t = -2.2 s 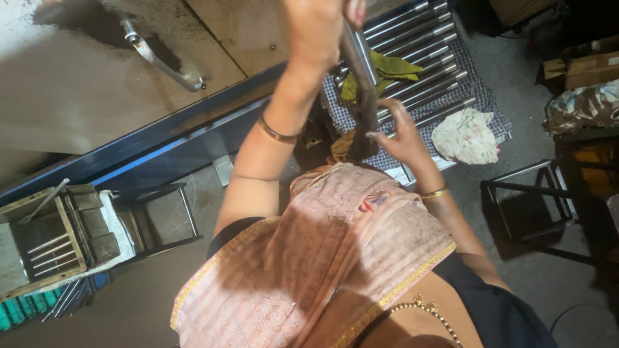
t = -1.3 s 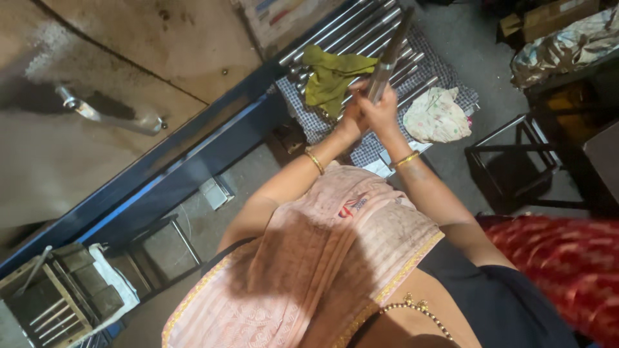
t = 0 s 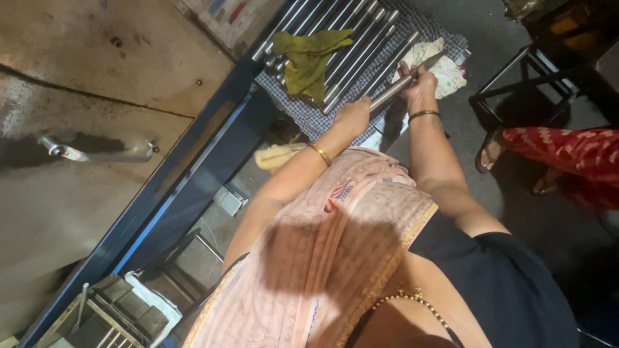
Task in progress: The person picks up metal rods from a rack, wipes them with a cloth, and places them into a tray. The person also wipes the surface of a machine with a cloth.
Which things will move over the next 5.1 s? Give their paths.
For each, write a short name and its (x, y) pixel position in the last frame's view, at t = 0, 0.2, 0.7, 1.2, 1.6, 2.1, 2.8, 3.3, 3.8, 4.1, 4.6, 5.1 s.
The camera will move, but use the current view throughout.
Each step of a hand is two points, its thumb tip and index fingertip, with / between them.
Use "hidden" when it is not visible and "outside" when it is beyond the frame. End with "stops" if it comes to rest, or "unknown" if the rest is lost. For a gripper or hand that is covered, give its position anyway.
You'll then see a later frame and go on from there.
shiny steel tube: (378, 101) (373, 103) (316, 144) (230, 219) (234, 177) (249, 172) (249, 223) (241, 249) (237, 252) (245, 246) (246, 249) (245, 251)
cleaning stick with brown rag: (358, 116) (408, 74) (409, 84) (397, 111) (388, 101) (365, 109) stops
left hand: (364, 106)/(366, 102) (357, 111)/(360, 105) (315, 153)/(317, 141) (239, 218)/(234, 205) (243, 184)/(230, 179) (250, 179)/(243, 169) (259, 205)/(248, 201) (242, 236)/(232, 232) (243, 244)/(238, 236) (258, 230)/(234, 227) (253, 234)/(246, 233) (265, 223)/(256, 217)
right hand: (425, 54)/(415, 55) (431, 46)/(423, 48) (479, 31)/(461, 29) (472, 35)/(453, 42) (451, 14)/(441, 24) (343, 63)/(343, 23) (260, 249)/(239, 241) (267, 267)/(248, 263) (264, 261)/(245, 250) (246, 255)/(242, 250) (250, 263)/(233, 262) (243, 277)/(221, 273)

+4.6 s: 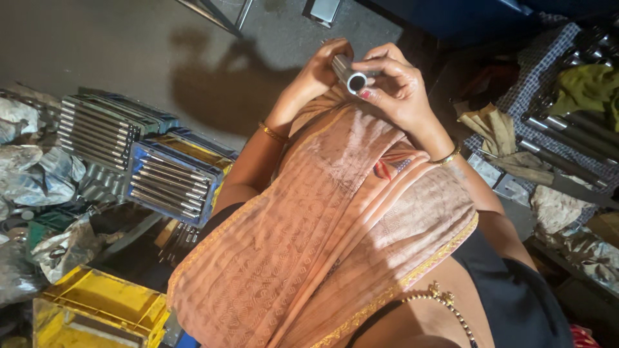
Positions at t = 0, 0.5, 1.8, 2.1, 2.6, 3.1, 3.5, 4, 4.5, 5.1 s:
shiny steel tube: (345, 72) (342, 71) (341, 66) (343, 68) (338, 60) (293, 6) outside outside outside outside
left hand: (344, 68)/(346, 59) (364, 81)/(365, 67) (349, 30)/(371, 38) (347, 32)/(362, 43) (333, 28)/(350, 46) (324, 15)/(319, 11) outside outside outside outside
right hand: (360, 93)/(356, 70) (336, 87)/(337, 57) (343, 77)/(348, 53) (343, 79)/(348, 56) (362, 79)/(359, 57) (351, 64)/(359, 40) (328, 28)/(331, 20) outside outside outside

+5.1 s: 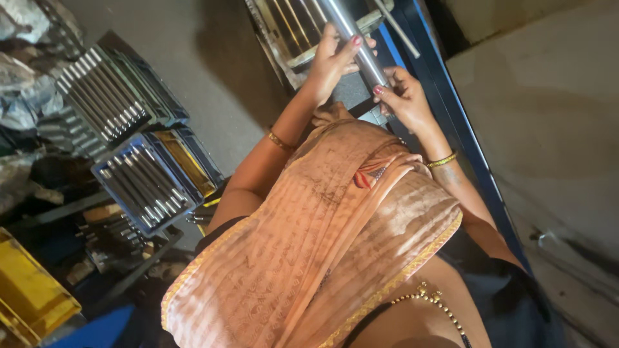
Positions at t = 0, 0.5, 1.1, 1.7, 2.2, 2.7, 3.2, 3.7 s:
shiny steel tube: (354, 41) (343, 11) outside outside outside outside outside hidden
left hand: (354, 39)/(353, 29) (285, 88)/(281, 81) (267, 176)/(264, 173) (272, 172)/(268, 166) (275, 171)/(271, 167) (274, 146)/(272, 141) (278, 149)/(274, 145) (283, 170)/(282, 165)
right hand: (378, 86)/(379, 80) (364, 31)/(364, 42) outside (332, 19)/(333, 9) (327, 6)/outside (342, 73)/(346, 37) (391, 134)/(404, 127) (387, 169)/(396, 163)

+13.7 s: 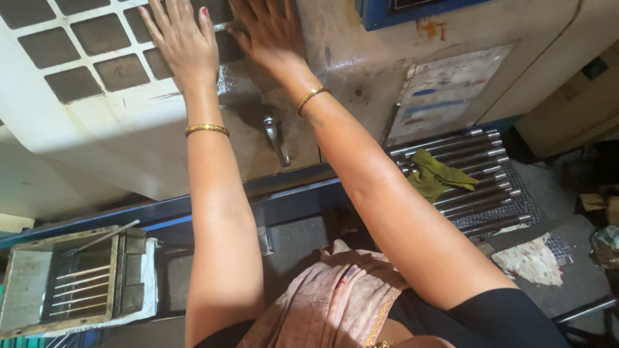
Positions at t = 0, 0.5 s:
left hand: (203, 3)/outside (210, 18)/outside

